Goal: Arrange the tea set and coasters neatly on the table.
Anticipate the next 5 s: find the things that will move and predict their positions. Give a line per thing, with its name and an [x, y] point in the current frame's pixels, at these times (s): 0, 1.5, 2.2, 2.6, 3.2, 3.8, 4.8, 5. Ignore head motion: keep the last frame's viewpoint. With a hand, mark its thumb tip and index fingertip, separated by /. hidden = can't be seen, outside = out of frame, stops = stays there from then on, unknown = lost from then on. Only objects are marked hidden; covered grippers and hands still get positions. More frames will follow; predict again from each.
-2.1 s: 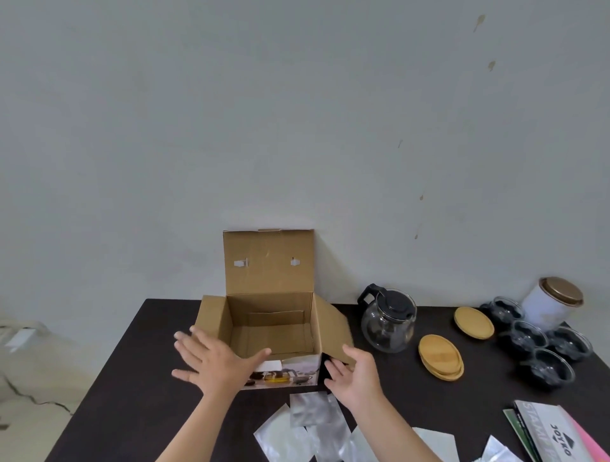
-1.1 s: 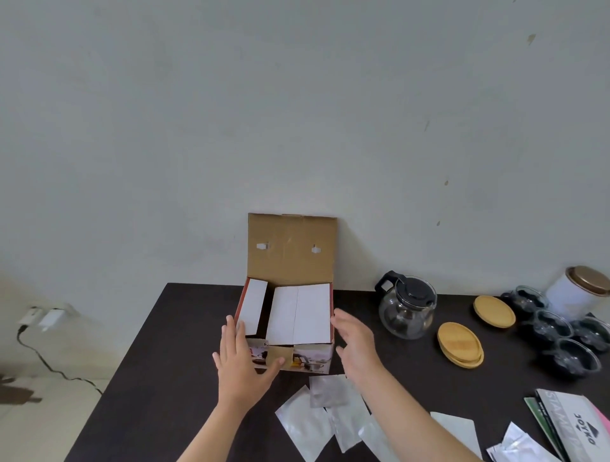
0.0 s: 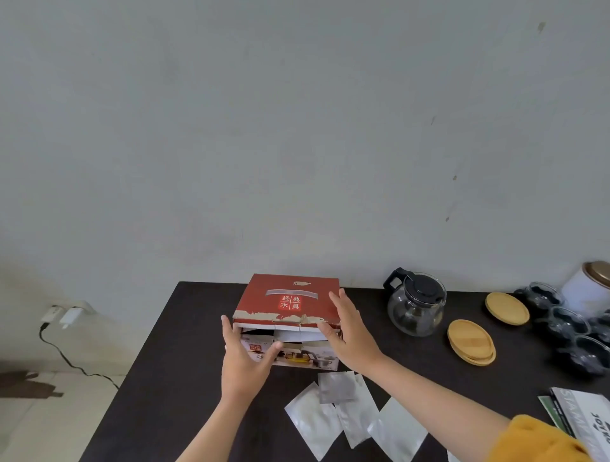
red cardboard tea set box: [289, 319] [293, 316] [294, 317] [294, 316] [297, 315] [340, 293] [333, 293] [333, 293]
round bamboo coaster: [470, 339] [470, 339] [470, 339] [470, 339] [470, 339] [470, 339] [482, 335] [477, 336]
left hand: [283, 342]/[227, 312] [262, 330]/[259, 312] [267, 330]/[259, 312] [267, 329]/[259, 311] [274, 331]/[251, 309] [319, 307]/[306, 279] [435, 354]/[410, 325] [481, 371]/[421, 339]
right hand: [319, 320]/[330, 290] [305, 355]/[301, 348] [296, 354]/[296, 347] [292, 344]/[297, 330] [296, 336]/[341, 301] [362, 330]/[370, 286] [477, 347]/[468, 332] [484, 352]/[482, 328]

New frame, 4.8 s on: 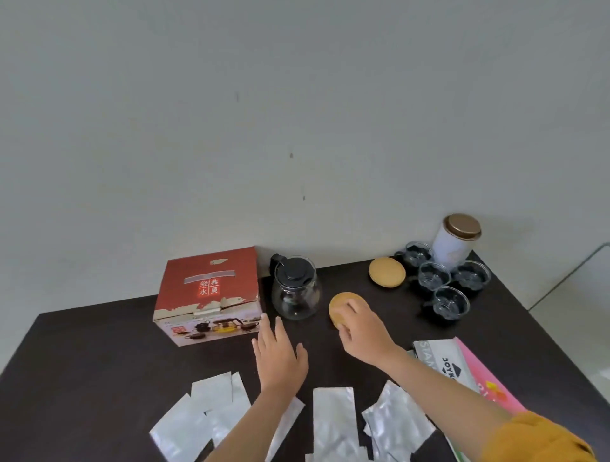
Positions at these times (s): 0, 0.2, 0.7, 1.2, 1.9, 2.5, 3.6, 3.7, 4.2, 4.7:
round bamboo coaster: [347, 309] [349, 308] [350, 309] [394, 302] stops
round bamboo coaster: [387, 271] [387, 271] [387, 271] [387, 271] [386, 268] [346, 277] stops
glass cup with black handle: [416, 254] [416, 254] [416, 254] [416, 254] [416, 254] [416, 254] [411, 250] [399, 248] [347, 268] [349, 270]
left hand: [301, 339]/[279, 314] [351, 343]/[299, 323] [361, 339]/[302, 327] stops
right hand: [339, 323]/[335, 309] [353, 324]/[353, 300] [343, 327]/[348, 285] [396, 322]/[387, 291] [374, 283]/[384, 257] [334, 292]/[345, 266] [400, 258]/[419, 239] [390, 257]/[404, 236] [342, 278]/[345, 254] [400, 282]/[411, 256]

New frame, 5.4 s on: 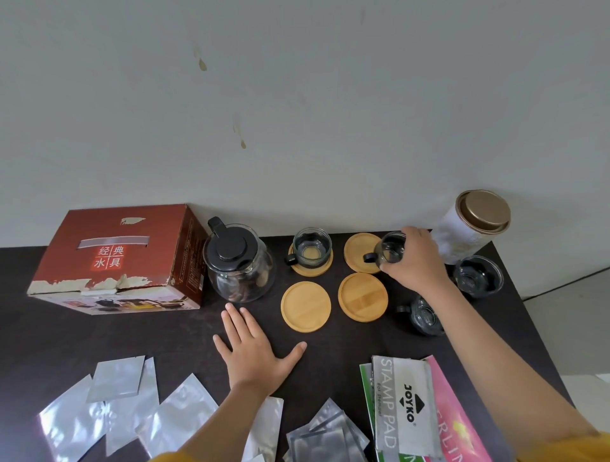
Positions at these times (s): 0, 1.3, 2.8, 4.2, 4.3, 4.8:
glass cup with black handle: [395, 250] [370, 248] stops
glass cup with black handle: [430, 314] [437, 314] [308, 300] stops
glass cup with black handle: [478, 276] [478, 276] [478, 276] [426, 288] [398, 291] [367, 289]
right hand: [380, 266]/[401, 235] [409, 323]/[466, 309] [285, 319]/[331, 286] [401, 282]/[435, 284] [372, 291]/[407, 288] [339, 290]/[380, 286]

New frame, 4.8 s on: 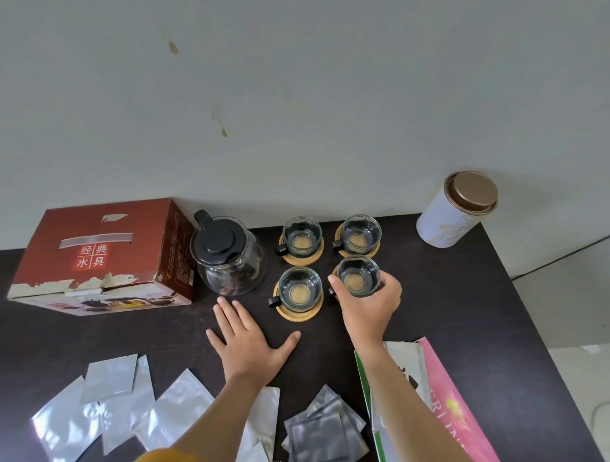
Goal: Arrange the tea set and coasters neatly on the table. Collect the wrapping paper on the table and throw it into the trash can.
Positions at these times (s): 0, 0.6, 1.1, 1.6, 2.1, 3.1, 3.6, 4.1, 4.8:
white tea canister: [450, 215] [450, 215] [450, 215] [450, 215] [450, 215] [440, 218] [445, 217] [428, 216] [422, 218]
round gold canister lid: [473, 191] [473, 191] [473, 191] [473, 191] [473, 191] [467, 189] [476, 187] [442, 279] [433, 278]
left hand: [298, 329]/[234, 303] [297, 330]/[233, 304] [298, 329]/[234, 305] [298, 328]/[234, 302] [289, 329]/[234, 307] [471, 237]/[426, 195] [470, 217]/[443, 198] [453, 231]/[419, 196] [442, 241]/[391, 197]
right hand: [330, 279]/[371, 272] [346, 307]/[388, 273] [340, 303]/[388, 271] [341, 316]/[393, 273] [365, 339]/[425, 288] [449, 192]/[483, 170] [461, 191]/[493, 172] [427, 286]/[456, 261] [413, 289]/[446, 264]

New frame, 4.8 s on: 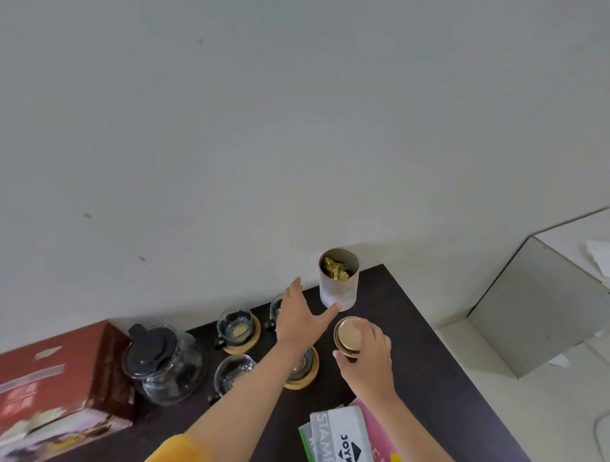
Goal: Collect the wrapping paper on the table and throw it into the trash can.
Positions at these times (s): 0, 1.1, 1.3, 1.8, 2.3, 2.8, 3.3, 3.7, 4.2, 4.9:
left hand: [340, 303]/[297, 275] outside outside outside outside outside outside outside outside outside
right hand: [335, 351]/[357, 320] outside outside outside outside outside outside outside outside outside

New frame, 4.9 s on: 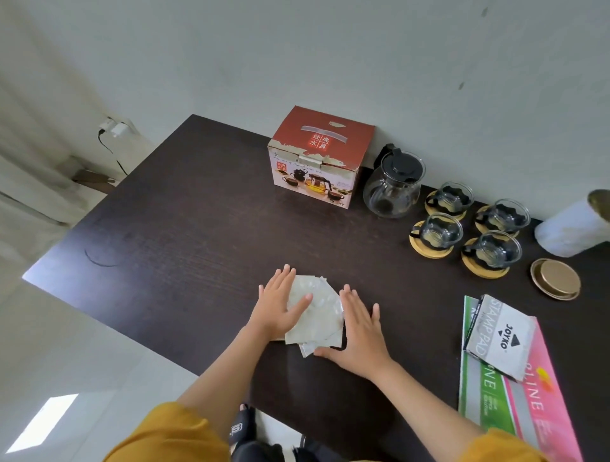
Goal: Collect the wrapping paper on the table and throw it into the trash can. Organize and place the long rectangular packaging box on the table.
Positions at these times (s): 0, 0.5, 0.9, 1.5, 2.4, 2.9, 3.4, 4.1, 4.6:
bunch of silvery wrapping sheets: [314, 312] [308, 305] [304, 299] [306, 306] [325, 305] [491, 393] outside outside outside
left hand: [311, 292]/[291, 266] [277, 292]/[256, 285] [299, 312]/[285, 301] [294, 315]/[286, 304] [317, 321]/[320, 306] [466, 391]/[470, 369] outside outside outside
right hand: [314, 350]/[345, 288] [311, 312]/[347, 271] [311, 304]/[326, 276] [303, 316]/[316, 272] [325, 312]/[340, 305] [495, 397]/[515, 404] outside outside outside

